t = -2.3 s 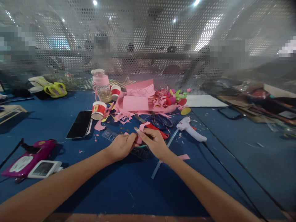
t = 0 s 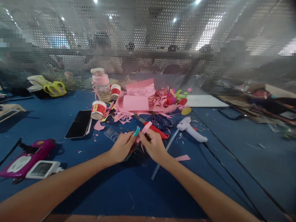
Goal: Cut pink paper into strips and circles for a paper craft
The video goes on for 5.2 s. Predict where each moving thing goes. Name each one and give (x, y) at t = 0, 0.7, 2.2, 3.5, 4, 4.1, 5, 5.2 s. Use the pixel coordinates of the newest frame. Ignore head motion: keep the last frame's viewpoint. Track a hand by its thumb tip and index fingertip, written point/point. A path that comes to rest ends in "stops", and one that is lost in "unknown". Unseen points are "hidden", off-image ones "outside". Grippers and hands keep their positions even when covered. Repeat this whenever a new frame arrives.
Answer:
pink paper strip: (143, 132) (146, 134) (144, 131) (141, 134) (138, 136) stops

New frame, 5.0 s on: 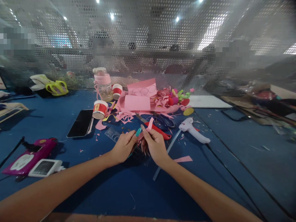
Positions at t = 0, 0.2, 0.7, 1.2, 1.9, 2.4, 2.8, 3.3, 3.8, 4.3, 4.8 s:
left hand: (138, 134)/(135, 143) (138, 133)/(135, 142) (139, 134)/(136, 143) (138, 137)/(138, 141) (139, 133)/(137, 143) (140, 135)/(135, 145) (139, 133)/(137, 142) (140, 134)/(136, 144) (143, 139)/(137, 144) (141, 136)/(137, 145) (139, 135)/(135, 144)
right hand: (142, 128)/(141, 137) (141, 128)/(141, 138) (141, 128)/(142, 137) (134, 136)/(140, 142) (141, 129)/(140, 138) (140, 129)/(143, 141) (142, 128)/(141, 141) (142, 129)/(143, 142) stops

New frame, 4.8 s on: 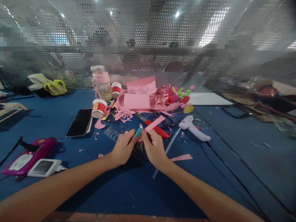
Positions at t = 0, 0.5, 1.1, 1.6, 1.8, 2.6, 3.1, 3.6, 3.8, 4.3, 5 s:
pink paper strip: (144, 131) (143, 131) (135, 143) (141, 131) (141, 131) (141, 133) (141, 130) (135, 136) (136, 134) (140, 132) (142, 132)
left hand: (138, 134)/(135, 143) (137, 134)/(136, 142) (136, 143)/(135, 143) (136, 132)/(134, 141) (137, 131)/(137, 140) (134, 131)/(134, 144) (137, 135)/(135, 141) (136, 139)/(137, 139) (139, 136)/(135, 135) (136, 132)/(136, 140) (138, 133)/(136, 141)
right hand: (141, 129)/(138, 135) (139, 131)/(141, 139) (133, 141)/(138, 149) (136, 130)/(138, 141) (138, 130)/(140, 140) (139, 129)/(141, 139) (137, 129)/(138, 138) (136, 134)/(138, 141) (136, 130)/(143, 137) (139, 127)/(141, 138) (142, 128)/(143, 138)

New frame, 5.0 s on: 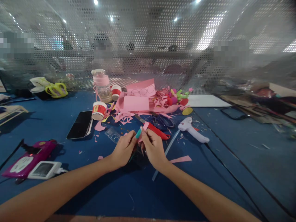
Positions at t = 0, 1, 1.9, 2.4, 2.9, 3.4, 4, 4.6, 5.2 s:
pink paper strip: (142, 134) (144, 133) (138, 133) (139, 135) (139, 135) (140, 136) (138, 140) (137, 135) (137, 137)
left hand: (138, 135)/(135, 143) (139, 137)/(135, 145) (137, 136)/(134, 142) (137, 133)/(134, 143) (136, 133)/(136, 142) (137, 135)/(135, 143) (137, 140)/(137, 143) (139, 137)/(135, 142) (137, 133)/(135, 141)
right hand: (141, 130)/(142, 140) (140, 131)/(141, 141) (135, 133)/(141, 137) (138, 129)/(140, 138) (138, 129)/(140, 138) (139, 130)/(140, 138) (134, 134)/(137, 143) (136, 131)/(140, 138) (138, 132)/(141, 143)

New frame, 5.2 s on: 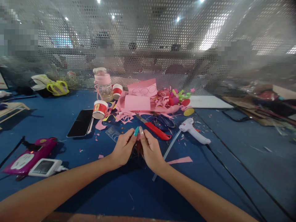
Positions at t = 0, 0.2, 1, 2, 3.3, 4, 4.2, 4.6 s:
left hand: (138, 133)/(135, 141) (138, 131)/(138, 138) (134, 132)/(134, 124) (141, 140)/(145, 133) (142, 135)/(143, 127) (142, 136)/(142, 130) stops
right hand: (140, 132)/(142, 143) (140, 134)/(141, 145) (140, 129)/(142, 139) (137, 131)/(136, 138) (138, 130)/(140, 136) (139, 130)/(140, 137) (139, 131)/(140, 136) (139, 131)/(143, 137)

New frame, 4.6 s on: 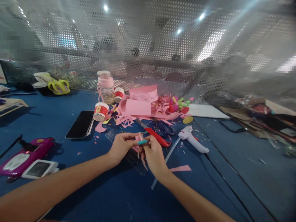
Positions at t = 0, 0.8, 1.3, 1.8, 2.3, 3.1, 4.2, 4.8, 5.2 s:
left hand: (144, 141)/(144, 136) (142, 141)/(142, 134) (143, 143)/(143, 138) (142, 143)/(143, 135) (142, 146)/(144, 140) (137, 137)/(136, 145) (136, 136)/(135, 144) stops
right hand: (140, 136)/(143, 142) (143, 132)/(140, 140) (139, 136)/(138, 139) (142, 134)/(139, 142) (138, 138)/(138, 140) (139, 136)/(142, 146) (139, 142)/(138, 139) (140, 141)/(139, 136) (140, 141)/(139, 139)

